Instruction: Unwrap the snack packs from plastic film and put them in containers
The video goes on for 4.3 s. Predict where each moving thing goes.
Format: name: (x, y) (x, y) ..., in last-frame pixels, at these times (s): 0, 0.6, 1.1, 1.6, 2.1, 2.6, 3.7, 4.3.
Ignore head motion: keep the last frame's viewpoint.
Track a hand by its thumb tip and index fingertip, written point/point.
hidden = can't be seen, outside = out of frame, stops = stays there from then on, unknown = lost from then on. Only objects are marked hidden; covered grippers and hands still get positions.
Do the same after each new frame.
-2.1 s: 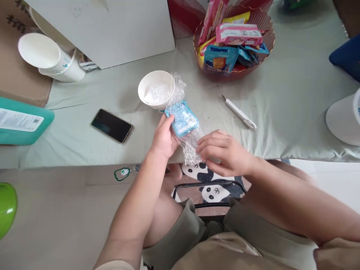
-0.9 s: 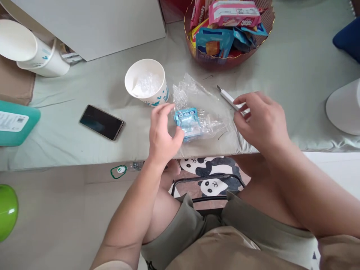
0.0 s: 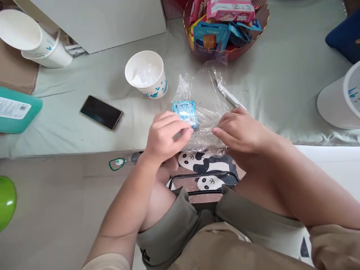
blue snack packs: (185, 114) (185, 114) (186, 118) (181, 117) (180, 113) (188, 95) outside (212, 4)
clear plastic film: (204, 109) (203, 109) (194, 118) (178, 124) (178, 126) (180, 126) (167, 116) (167, 116)
left hand: (190, 132)/(190, 136) (172, 128)/(174, 131) (171, 121)/(164, 109) (146, 102)/(152, 108) (142, 102)/(145, 110) (143, 104)/(147, 111) (191, 77)/(201, 75) (192, 76)/(196, 82)
right hand: (212, 132)/(224, 141) (210, 134)/(208, 129) (200, 115)/(195, 112) (180, 135)/(174, 106) (183, 130)/(177, 113) (194, 102)/(190, 88) (255, 13)/outside (229, 50)/(223, 43)

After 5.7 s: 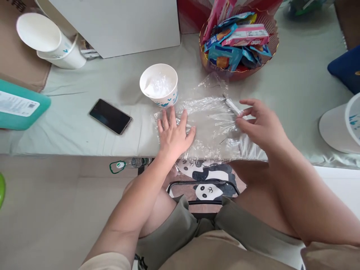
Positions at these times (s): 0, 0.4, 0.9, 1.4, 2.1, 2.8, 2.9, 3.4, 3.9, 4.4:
clear plastic film: (207, 124) (212, 123) (215, 111) (206, 112) (216, 148) (204, 139) (204, 137) (196, 133) stops
left hand: (193, 128)/(185, 111) (180, 116)/(171, 100) (169, 119)/(172, 109) (163, 124)/(163, 117) (187, 151)/(177, 121) (172, 120)/(170, 122) (176, 127)/(173, 119) (164, 130)/(165, 122) (163, 128)/(163, 121) (160, 127)/(153, 122)
right hand: (236, 122)/(236, 103) (251, 117)/(242, 101) (215, 156)/(203, 136) (228, 154)/(226, 158) (250, 140)/(255, 146) (235, 120)/(236, 121) (238, 116)/(239, 118) (233, 117)/(237, 108) (230, 125)/(238, 105) (195, 160)/(193, 141)

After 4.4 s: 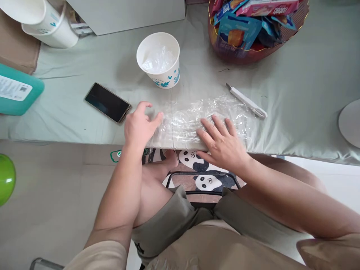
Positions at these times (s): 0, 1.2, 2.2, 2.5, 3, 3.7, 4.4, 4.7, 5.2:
clear plastic film: (201, 122) (209, 122) (206, 113) (205, 112) (205, 119) (196, 122) (201, 127) (200, 122) (194, 125)
left hand: (160, 115)/(152, 109) (199, 135)/(200, 134) (191, 118)/(187, 108) (191, 134)/(199, 131) (188, 127)/(187, 109) (180, 124)/(187, 121) (199, 143)/(201, 122) (195, 129)/(191, 109) (187, 127)/(186, 115)
right hand: (197, 151)/(196, 131) (222, 141)/(229, 127) (209, 137)/(205, 126) (213, 137)/(206, 128) (218, 124)/(219, 112) (203, 135)/(197, 126) (204, 133)/(203, 126) (203, 125)/(202, 108) (199, 119)/(198, 102)

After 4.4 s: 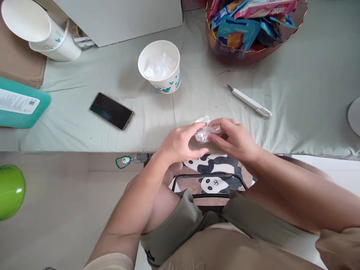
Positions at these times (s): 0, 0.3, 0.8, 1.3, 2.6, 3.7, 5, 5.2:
clear plastic film: (206, 130) (203, 125) (197, 128) (197, 129) (156, 67) hidden (168, 65) (168, 65)
left hand: (204, 146)/(205, 125) (200, 132)/(195, 113) (192, 130)/(190, 119) (193, 131)/(190, 121) (150, 87)/(147, 96) (50, 93)/(68, 105) (42, 95)/(66, 105) (86, 82)/(93, 85)
right hand: (209, 136)/(207, 129) (207, 128)/(205, 111) (203, 122)/(201, 105) (198, 147)/(196, 134) (156, 55)/(152, 60) (93, 89)/(96, 88) (47, 79)/(46, 74) (189, 43)/(193, 43)

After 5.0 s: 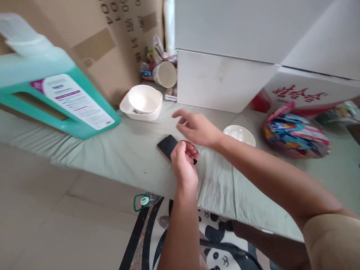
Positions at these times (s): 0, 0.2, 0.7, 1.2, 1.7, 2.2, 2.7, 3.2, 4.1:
white paper cup with teal print: (239, 138) (239, 138) (264, 133) outside outside stops
red scalloped snack bowl: (296, 136) (296, 136) (298, 132) (338, 160) (348, 156) outside outside outside hidden
left hand: (186, 141)/(189, 149) (218, 142)/(214, 142) (255, 145)/(246, 141) outside outside outside/(340, 147) (349, 152)/(352, 149) (357, 140)/(359, 138) unknown
right hand: (179, 126)/(172, 119) (298, 147)/(293, 144) (310, 159)/(304, 158) (358, 197)/(347, 194) (355, 188)/(346, 184) outside outside/(355, 164) outside outside

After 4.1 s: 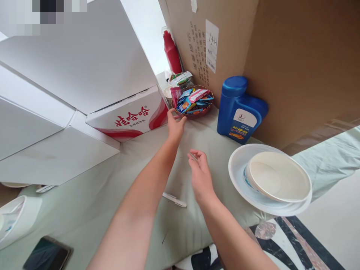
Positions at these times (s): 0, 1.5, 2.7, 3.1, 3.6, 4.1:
white paper cup with teal print: (4, 224) (4, 224) (92, 193) stops
white square dish: (20, 219) (20, 219) (49, 220) (67, 213) stops
film-wrapped pink and yellow snack packs: hidden outside outside (61, 224) (25, 219) (97, 200)
right hand: (189, 159)/(190, 154) (7, 249)/(18, 238) (56, 234)/(69, 229) (81, 213)/(75, 207) (68, 208)/(60, 192) (111, 194)/(111, 176)

